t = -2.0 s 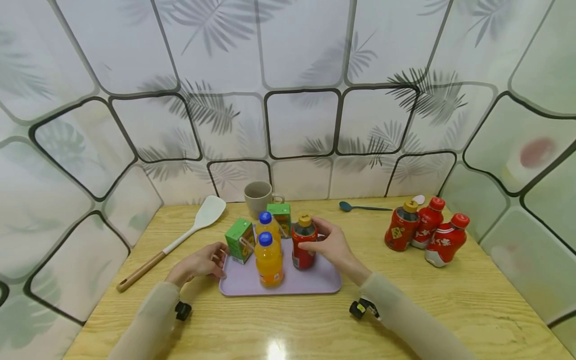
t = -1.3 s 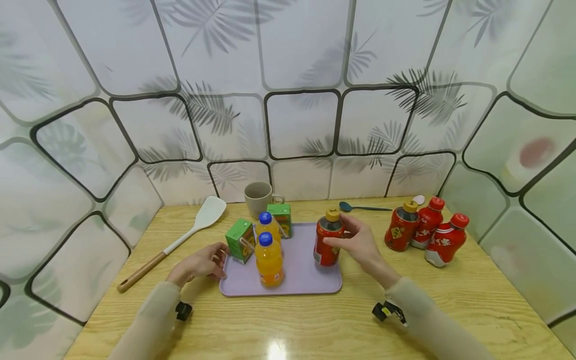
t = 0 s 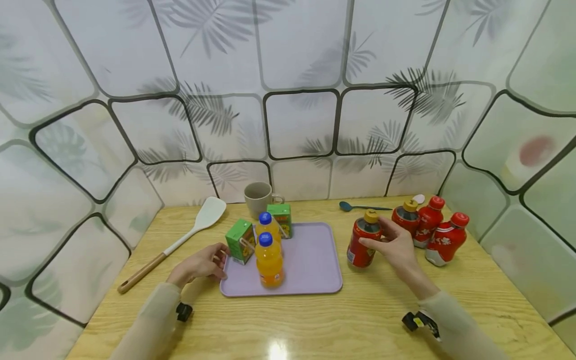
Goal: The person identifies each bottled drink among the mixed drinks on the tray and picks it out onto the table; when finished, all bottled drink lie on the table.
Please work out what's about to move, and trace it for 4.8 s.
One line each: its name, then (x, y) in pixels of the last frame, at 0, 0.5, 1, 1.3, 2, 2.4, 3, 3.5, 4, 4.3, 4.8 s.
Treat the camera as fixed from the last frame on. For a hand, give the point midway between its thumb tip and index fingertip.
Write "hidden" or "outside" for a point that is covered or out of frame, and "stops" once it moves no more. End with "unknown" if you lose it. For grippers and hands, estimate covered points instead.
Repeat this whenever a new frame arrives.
red bottle with yellow cap: (364, 240) (381, 241) (397, 243) (407, 243) (411, 245) (413, 245) (415, 245) (421, 244) stops
right hand: (368, 224) (388, 225) (405, 228) (414, 229) (416, 231) (417, 232) (421, 229) (425, 227) (430, 222) (431, 222) (395, 228)

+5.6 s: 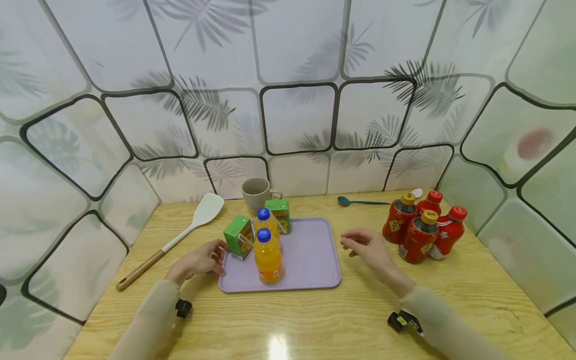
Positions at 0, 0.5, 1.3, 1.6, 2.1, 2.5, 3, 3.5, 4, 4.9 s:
orange soda bottle with blue cap: (267, 257) (267, 257) (267, 257) (267, 257) (267, 257) (267, 256) (272, 255) (287, 249) (304, 247) (335, 233)
right hand: (342, 236) (327, 239) (294, 249) (284, 247) (269, 244) (263, 245) (268, 243) (285, 236) (302, 234) (334, 219)

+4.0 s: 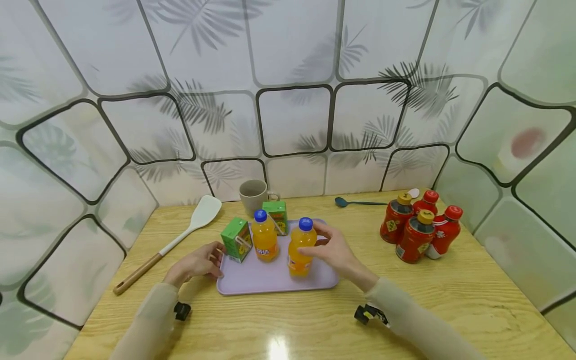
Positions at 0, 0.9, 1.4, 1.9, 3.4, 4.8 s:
orange soda bottle with blue cap: (302, 248) (333, 234) (344, 231) (351, 228) (370, 222) (372, 220)
right hand: (299, 235) (331, 220) (343, 217) (352, 216) (371, 209) (375, 202)

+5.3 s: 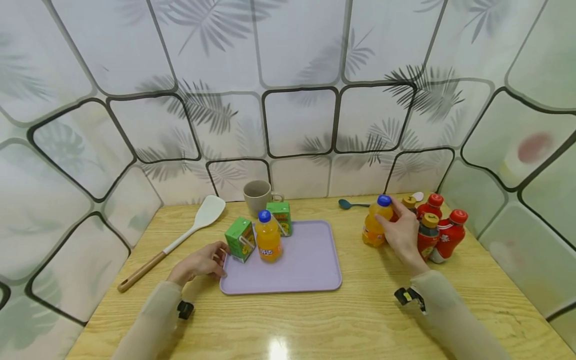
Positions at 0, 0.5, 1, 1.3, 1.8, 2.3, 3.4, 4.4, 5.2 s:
orange soda bottle with blue cap: (268, 237) (268, 237) (268, 237) (268, 237) (268, 237) (268, 237) (268, 237) (287, 236) (321, 237)
right hand: (382, 204) (385, 199) (349, 215) (332, 226) (309, 240) (291, 241) (268, 227) (287, 224) (323, 225)

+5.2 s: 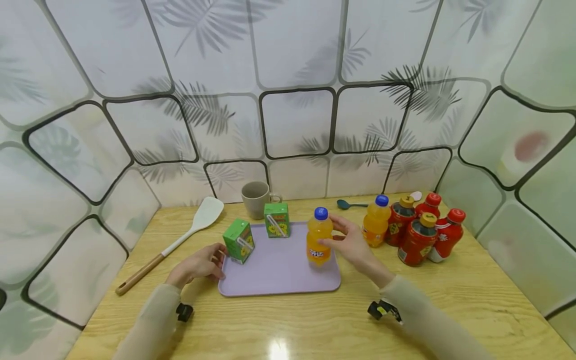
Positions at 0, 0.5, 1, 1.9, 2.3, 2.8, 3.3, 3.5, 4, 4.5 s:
orange soda bottle with blue cap: (320, 238) (334, 239) (348, 240) (373, 243) (382, 245) (385, 243) stops
right hand: (321, 226) (337, 226) (352, 228) (376, 230) (386, 232) (389, 231) (394, 227) (395, 227) (397, 223) (391, 220)

